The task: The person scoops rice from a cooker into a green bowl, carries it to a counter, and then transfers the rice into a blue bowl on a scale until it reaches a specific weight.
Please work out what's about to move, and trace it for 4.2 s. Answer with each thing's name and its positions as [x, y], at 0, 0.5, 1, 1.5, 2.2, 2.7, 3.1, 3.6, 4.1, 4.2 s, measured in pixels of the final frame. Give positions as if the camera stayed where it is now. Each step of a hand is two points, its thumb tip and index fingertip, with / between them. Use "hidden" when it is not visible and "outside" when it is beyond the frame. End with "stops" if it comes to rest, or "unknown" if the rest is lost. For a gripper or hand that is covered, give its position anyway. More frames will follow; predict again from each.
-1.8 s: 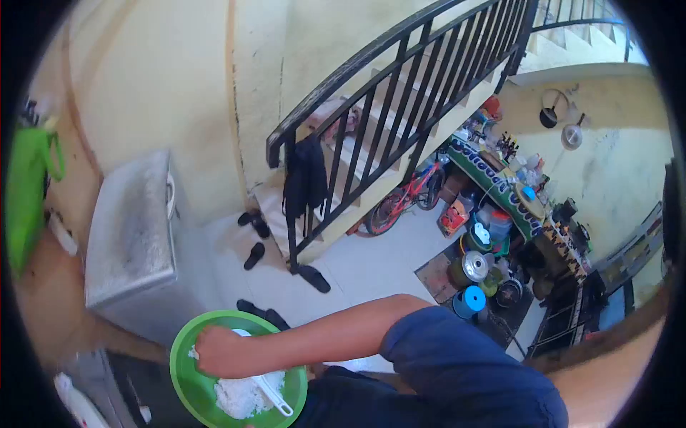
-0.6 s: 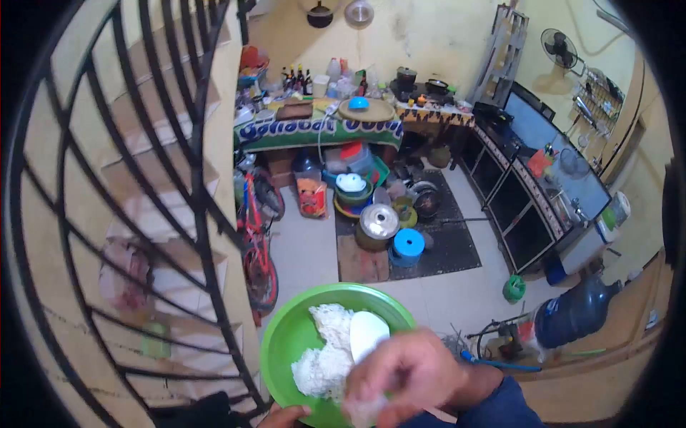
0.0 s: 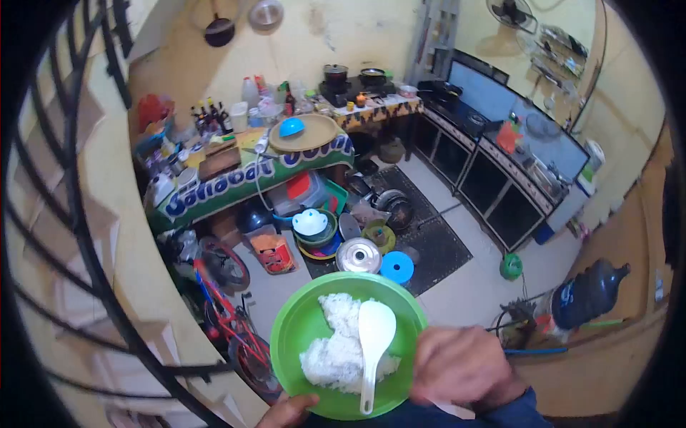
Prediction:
green plastic bowl: [349, 346] [356, 235] [378, 193] [360, 204] [366, 223] [410, 426] outside outside [584, 420] [602, 399]
blue plastic bowl: [292, 127] [292, 127] [292, 127] [293, 120] [328, 113] [433, 282] [465, 345] [494, 356] hidden hidden
white rice paddle: [373, 346] [370, 243] [379, 199] [356, 210] [356, 231] outside outside outside outside [595, 408]
cooked white rice: [336, 346] [345, 235] [370, 193] [353, 203] [362, 219] [413, 417] outside outside [583, 416] [601, 395]
left hand: [312, 389]/[321, 372] [314, 253]/[328, 249] [294, 139]/[292, 126] [295, 130]/[299, 115] [311, 113]/[318, 110] [408, 263]/[433, 252] [463, 330]/[479, 324] [498, 357]/[507, 344] [489, 396]/[493, 377] [501, 396]/[504, 378]
right hand: [435, 405]/[423, 392] [385, 252]/[386, 250] [379, 207]/[384, 208] [345, 213]/[350, 220] [342, 236]/[361, 238] outside outside outside outside [591, 418]/[593, 409]

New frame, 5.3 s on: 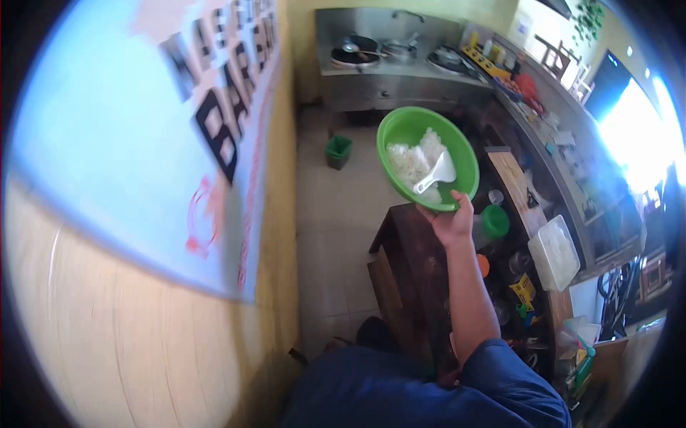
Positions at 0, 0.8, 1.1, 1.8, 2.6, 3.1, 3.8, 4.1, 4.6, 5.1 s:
green plastic bowl: [428, 158] [424, 114] [465, 107] [542, 124] [555, 134] [553, 124] [559, 133] [562, 132] [560, 131] [555, 121]
blue plastic bowl: hidden hidden hidden [491, 80] [534, 111] stops
white rice paddle: [438, 171] [428, 120] [467, 112] [541, 126] [556, 134] [554, 123] [561, 132] [563, 132] [561, 131] [556, 120]
cooked white rice: [415, 163] [415, 112] [459, 104] [538, 123] [552, 133] [550, 123] [556, 131] [558, 131] [556, 130] [552, 120]
right hand: [454, 189]/[440, 178] [434, 125]/[431, 125] [470, 114]/[468, 117] [539, 125]/[541, 129] [556, 130]/[555, 136] [556, 120]/[555, 125] [562, 128]/[561, 134] [565, 128]/[564, 134] [563, 127]/[562, 133] [558, 116]/[558, 123]

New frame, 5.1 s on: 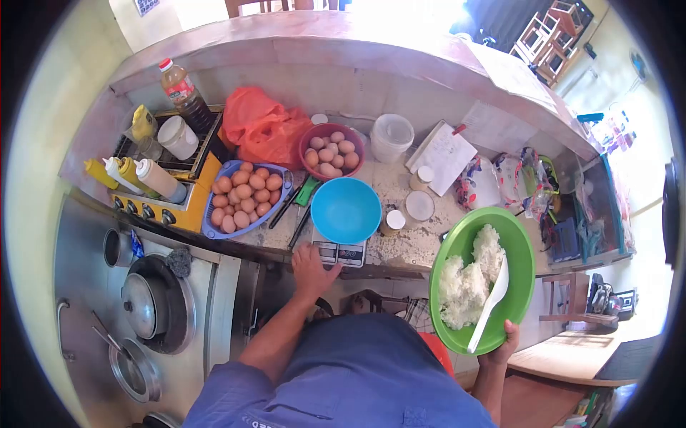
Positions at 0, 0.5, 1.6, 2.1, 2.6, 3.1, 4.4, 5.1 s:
green plastic bowl: [482, 280] [477, 303] [399, 250] [329, 186] [322, 175] [320, 172] [317, 170] [318, 166]
white rice paddle: [494, 297] [487, 320] [423, 253] [349, 185] [341, 190] [367, 204] [371, 198] [377, 190]
cooked white rice: [469, 279] [466, 300] [392, 244] [321, 186] [324, 182] [324, 182] [345, 201] [349, 202]
left hand: [344, 265]/[323, 243] [344, 255]/[318, 229] [370, 298]/[378, 267] [312, 233]/[302, 200] [310, 217]/[278, 183] [309, 215]/[277, 187] [312, 211]/[277, 190] [312, 209]/[279, 184]
right hand: [510, 319]/[499, 299] [501, 344]/[493, 323] [426, 294]/[454, 250] [396, 218]/[374, 192] [376, 205]/[356, 192] [396, 226]/[380, 209] [395, 226]/[386, 207] [390, 207]/[387, 197]

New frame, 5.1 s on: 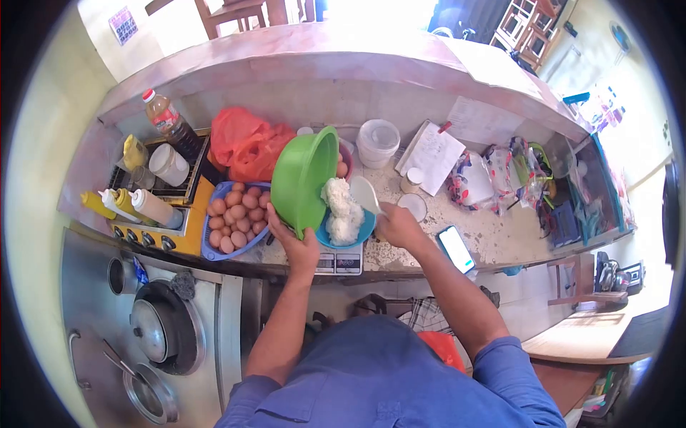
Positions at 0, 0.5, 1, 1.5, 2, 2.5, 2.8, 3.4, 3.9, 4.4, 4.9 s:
green plastic bowl: [304, 182] [299, 181] [279, 184] [268, 249] [284, 302] [298, 294] [299, 294] [269, 314] [296, 301] [304, 304] [303, 303]
white rice paddle: [367, 198] [323, 197] [379, 174] [278, 259] [294, 298] [304, 291] [305, 291] [275, 301] [302, 296] [310, 300] [309, 299]
left hand: [304, 224]/[269, 204] [299, 225]/[263, 205] [276, 224]/[279, 204] [266, 296]/[265, 272] [280, 339]/[281, 323] [289, 334]/[288, 316] [289, 333]/[287, 315] [263, 352]/[262, 333] [284, 339]/[281, 320] [294, 344]/[288, 324] [294, 343]/[289, 324]
right hand: [380, 214]/[377, 204] [346, 213]/[341, 204] [396, 206]/[395, 180] [308, 280]/[300, 260] [330, 241]/[337, 215] [333, 223]/[337, 207] [300, 258]/[303, 242] [267, 328]/[261, 323] [338, 222]/[342, 216] [328, 223]/[328, 216] [299, 270]/[297, 257]

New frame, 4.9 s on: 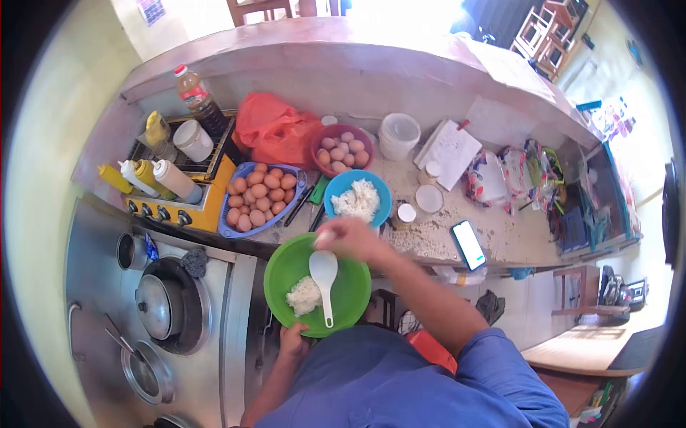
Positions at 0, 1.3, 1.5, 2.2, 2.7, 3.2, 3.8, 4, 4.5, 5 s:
green plastic bowl: [317, 285] [307, 286] [301, 289] [294, 284] [285, 286] [275, 296] [279, 293] stops
white rice paddle: [324, 280] [313, 281] [307, 284] [300, 278] [292, 266] [281, 289] stops
left hand: [305, 324]/[301, 305] [293, 329]/[288, 306] [289, 332]/[284, 310] [287, 328]/[282, 308] [279, 329]/[276, 308] [272, 338]/[267, 317] [275, 335]/[269, 313] [278, 335]/[272, 312] [275, 336]/[269, 315] [271, 333]/[266, 311]
right hand: [320, 245]/[318, 232] [318, 251]/[315, 240] [358, 202]/[356, 196] [349, 193]/[351, 190] [276, 295]/[275, 289] [344, 206]/[342, 197] [340, 205]/[339, 192] [336, 204]/[335, 191] [344, 183]/[348, 181] [371, 427]/[352, 409]

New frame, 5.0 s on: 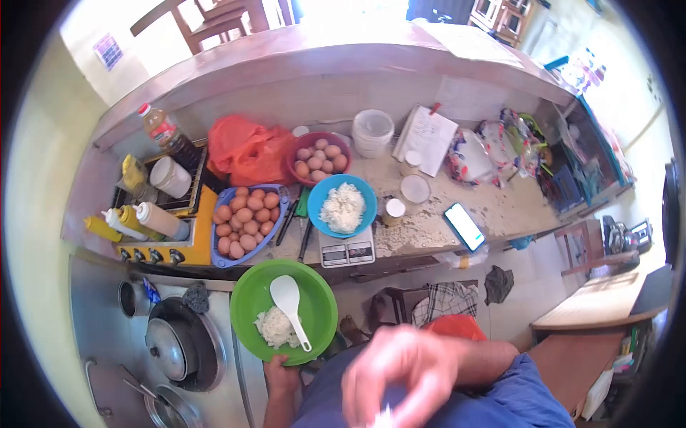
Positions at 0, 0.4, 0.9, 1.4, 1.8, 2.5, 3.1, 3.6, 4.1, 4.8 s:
green plastic bowl: [284, 311] [324, 323] [360, 351] [342, 319] [341, 310] [345, 304] [343, 302] [321, 313] [374, 325] [422, 338]
white rice paddle: [288, 305] [331, 319] [371, 347] [350, 315] [347, 306] [350, 291] [348, 291] [327, 309] [380, 321] [430, 333]
left hand: [284, 354]/[275, 334] [308, 362]/[304, 340] [344, 391]/[339, 369] [332, 358]/[324, 336] [326, 349]/[320, 328] [331, 342]/[322, 322] [330, 339]/[323, 320] [311, 348]/[305, 331] [355, 353]/[353, 338] [400, 367]/[400, 349]
right hand: outside/[373, 422] outside [417, 409]/[414, 398] [351, 325]/[353, 318] outside [337, 318]/[326, 306] [328, 314]/[326, 308] [339, 206]/[341, 201] [381, 332]/[375, 324] [413, 354]/[412, 346]

